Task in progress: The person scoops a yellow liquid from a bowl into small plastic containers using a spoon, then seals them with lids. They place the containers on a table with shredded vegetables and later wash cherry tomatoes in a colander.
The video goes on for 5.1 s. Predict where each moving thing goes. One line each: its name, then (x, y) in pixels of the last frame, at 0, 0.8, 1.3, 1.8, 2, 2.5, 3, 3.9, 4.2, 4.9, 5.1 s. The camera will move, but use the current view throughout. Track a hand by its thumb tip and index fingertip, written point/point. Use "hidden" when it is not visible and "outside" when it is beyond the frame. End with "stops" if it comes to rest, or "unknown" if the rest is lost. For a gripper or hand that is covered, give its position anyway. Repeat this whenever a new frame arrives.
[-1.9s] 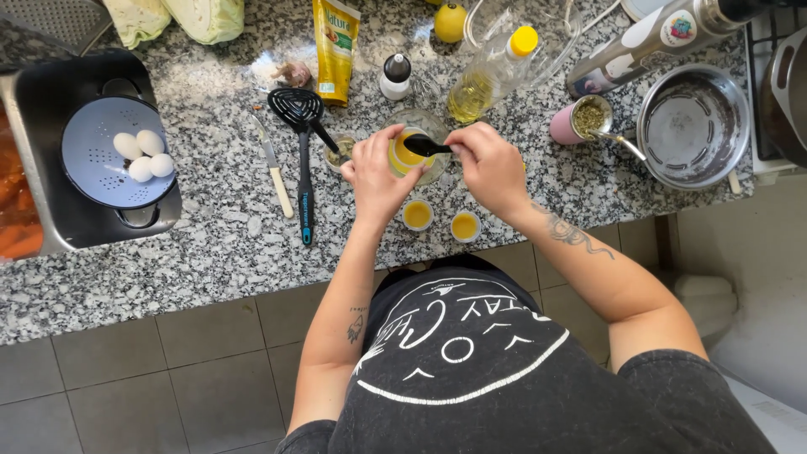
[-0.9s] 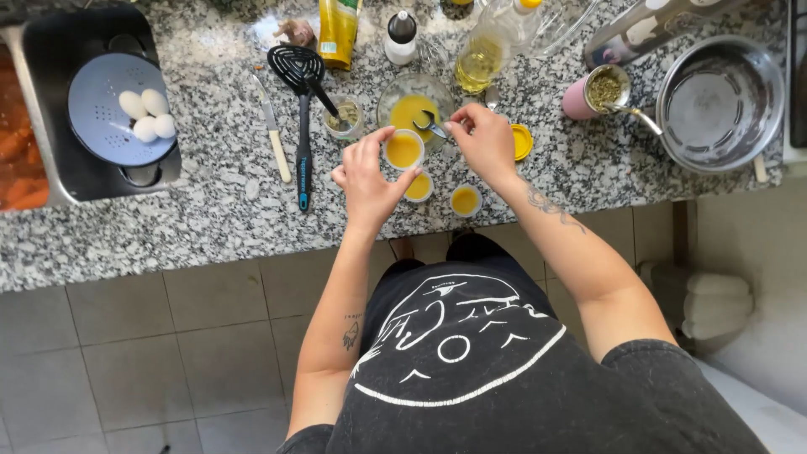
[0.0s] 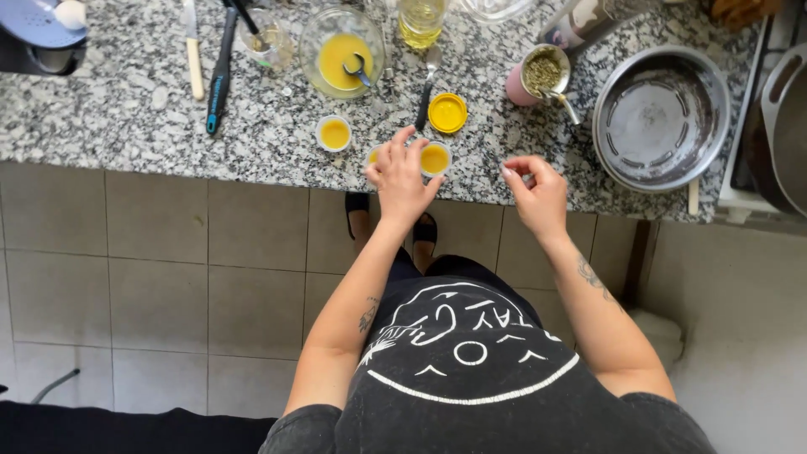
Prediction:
small plastic cup of yellow dressing: (434, 159) (414, 154) stops
left hand: (438, 180)/(424, 143) (292, 247)/(290, 257) (368, 381)/(388, 398) outside outside outside outside outside outside outside outside
right hand: (504, 171)/(505, 163) (365, 217)/(393, 225) (274, 389)/(257, 402) outside outside outside outside outside outside outside outside

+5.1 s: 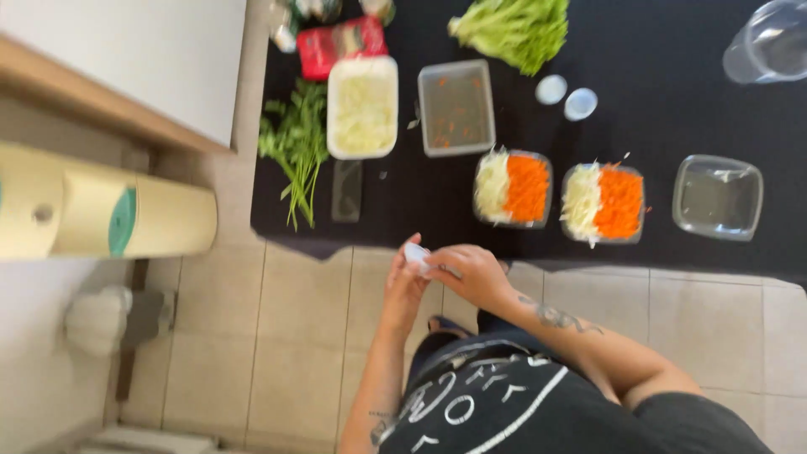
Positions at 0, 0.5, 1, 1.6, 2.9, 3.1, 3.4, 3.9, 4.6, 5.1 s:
small round plastic lid: (417, 257) (259, 355) outside outside outside outside outside outside stops
small round plastic lid: hidden (271, 420) outside outside hidden hidden hidden hidden outside outside
left hand: (416, 261)/(415, 237) (251, 424)/(266, 393) outside outside outside outside outside outside outside outside
right hand: (429, 272)/(428, 261) (264, 353)/(268, 348) outside outside outside outside outside outside outside outside

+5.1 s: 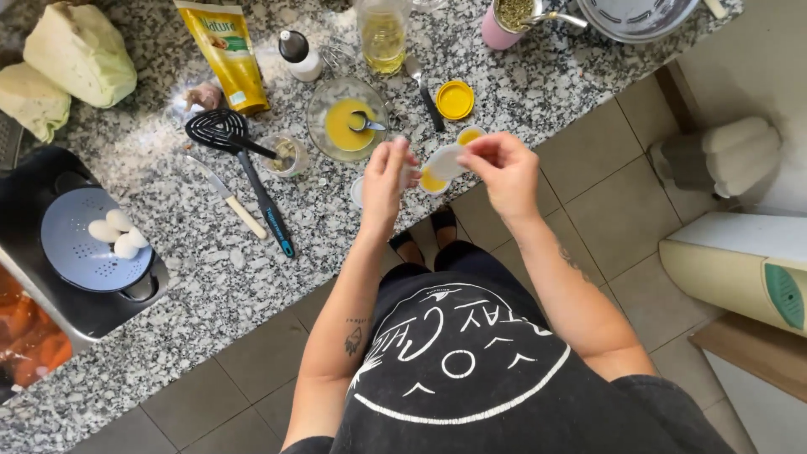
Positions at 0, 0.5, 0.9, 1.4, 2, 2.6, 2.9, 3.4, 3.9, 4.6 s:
small round plastic lid: (446, 161) (472, 166) (478, 170) (478, 175) (451, 179) (435, 179) stops
left hand: (398, 138)/(409, 153) (417, 179)/(413, 178) (421, 181)/(416, 179) (420, 183)/(412, 173) (423, 181)/(420, 180) (422, 184)/(416, 179) (423, 183)/(416, 179) (425, 169)/(423, 173) (428, 168)/(425, 171) (435, 166)/(430, 171)
right hand: (455, 154)/(466, 142) (480, 169)/(486, 171) (488, 173)/(494, 175) (488, 177)/(494, 178) (462, 179)/(469, 180) (442, 183)/(457, 177) (443, 172)/(449, 168) stops

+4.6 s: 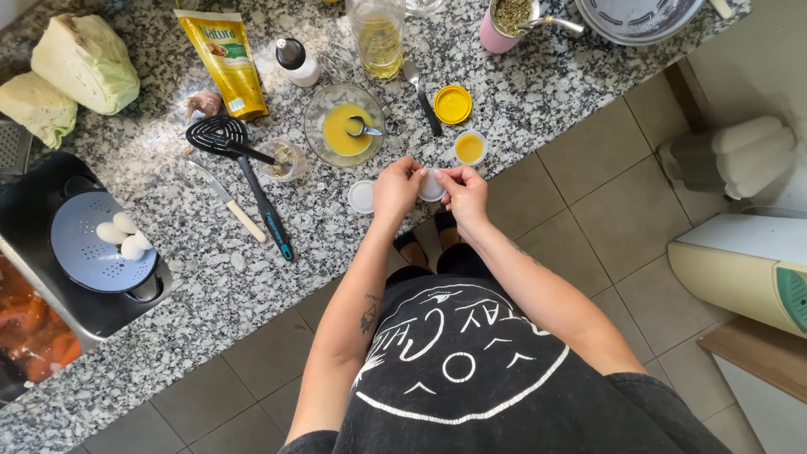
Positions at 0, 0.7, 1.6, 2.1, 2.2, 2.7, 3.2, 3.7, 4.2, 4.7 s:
small round plastic lid: (430, 187) (431, 180) (412, 180) (337, 235) (320, 250) (204, 363) (179, 371) (216, 291) (277, 298) (190, 429)
small round plastic lid: hidden hidden hidden hidden hidden (199, 409) (194, 379) (188, 347) (231, 352) outside
left hand: (428, 171)/(424, 176) (415, 177)/(414, 172) (391, 179)/(386, 183) (312, 247)/(309, 251) (295, 267)/(291, 272) (184, 372)/(170, 391) (161, 383)/(152, 400) (189, 300)/(173, 320) (237, 303)/(230, 325) (147, 425)/outside
right hand: (437, 171)/(440, 173) (433, 184)/(445, 163) (426, 212)/(443, 167) (344, 241)/(331, 246) (327, 250)/(309, 266) (274, 369)/(273, 356) (222, 351)/(250, 303) (487, 263)/(494, 274) (315, 376)/(325, 319) (381, 303)/(351, 328)

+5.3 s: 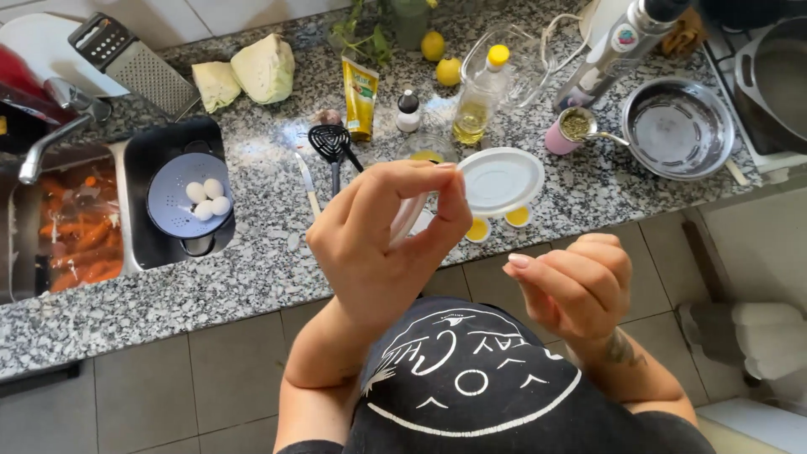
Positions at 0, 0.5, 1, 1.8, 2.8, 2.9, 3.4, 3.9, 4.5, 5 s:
small round plastic lid: (499, 182) (553, 210) (495, 224) (522, 209) (483, 215) (483, 215) (553, 197) (515, 213) (468, 223) (467, 223)
small round plastic lid: (407, 218) (508, 222) hidden hidden hidden hidden hidden hidden hidden hidden
left hand: (452, 175)/(444, 181) (525, 203)/(525, 206) (470, 235)/(466, 230) (510, 207)/(502, 201) (471, 213)/(466, 211) (469, 215)/(464, 211) (465, 220)/(462, 211) (478, 235)/(466, 204) (457, 229)/(451, 224) (456, 227)/(451, 220)
right hand: (513, 268)/(519, 261) (575, 207)/(591, 188) (506, 226)/(508, 231) (533, 214)/(536, 222) (494, 219)/(497, 226) (495, 218)/(497, 226) (560, 206)/(560, 212) (525, 221)/(526, 227) (477, 228)/(482, 234) (475, 216)/(476, 215)

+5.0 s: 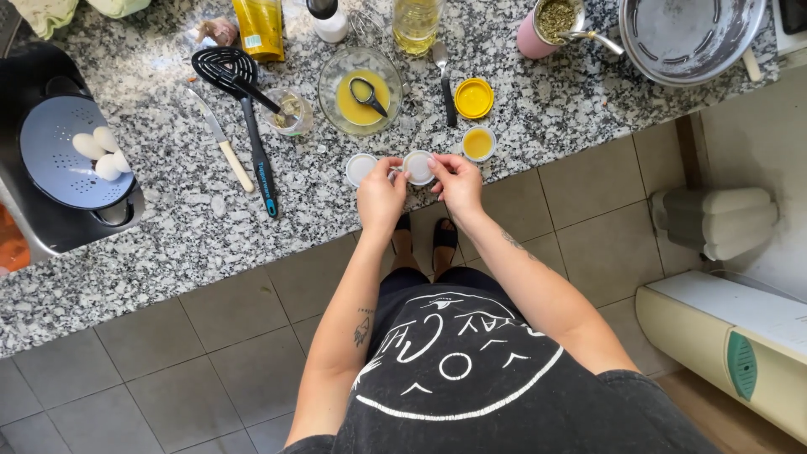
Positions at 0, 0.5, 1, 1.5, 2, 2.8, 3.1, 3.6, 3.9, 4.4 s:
small round plastic lid: (420, 168) (419, 166) (419, 163) (394, 173) (370, 226) (374, 239) stops
small round plastic lid: hidden hidden hidden hidden (364, 246) (368, 258) stops
metal teaspoon with black handle: (446, 86) (446, 86) (446, 86) (446, 82) (492, 134) (426, 182) (427, 183) (423, 194) (448, 174) (452, 191)
left hand: (407, 174)/(401, 166) (405, 155)/(400, 157) (415, 185)/(412, 147) (406, 193)/(386, 151) (387, 236)/(356, 213) (393, 247)/(358, 225) stops
right hand: (429, 159)/(431, 155) (428, 158)/(432, 148) (429, 178)/(429, 147) (446, 108)/(460, 94) (465, 124)/(467, 119) (418, 184)/(418, 182) (418, 185)/(417, 184) (416, 200)/(414, 197) (448, 179)/(449, 173) (458, 202)/(443, 206)

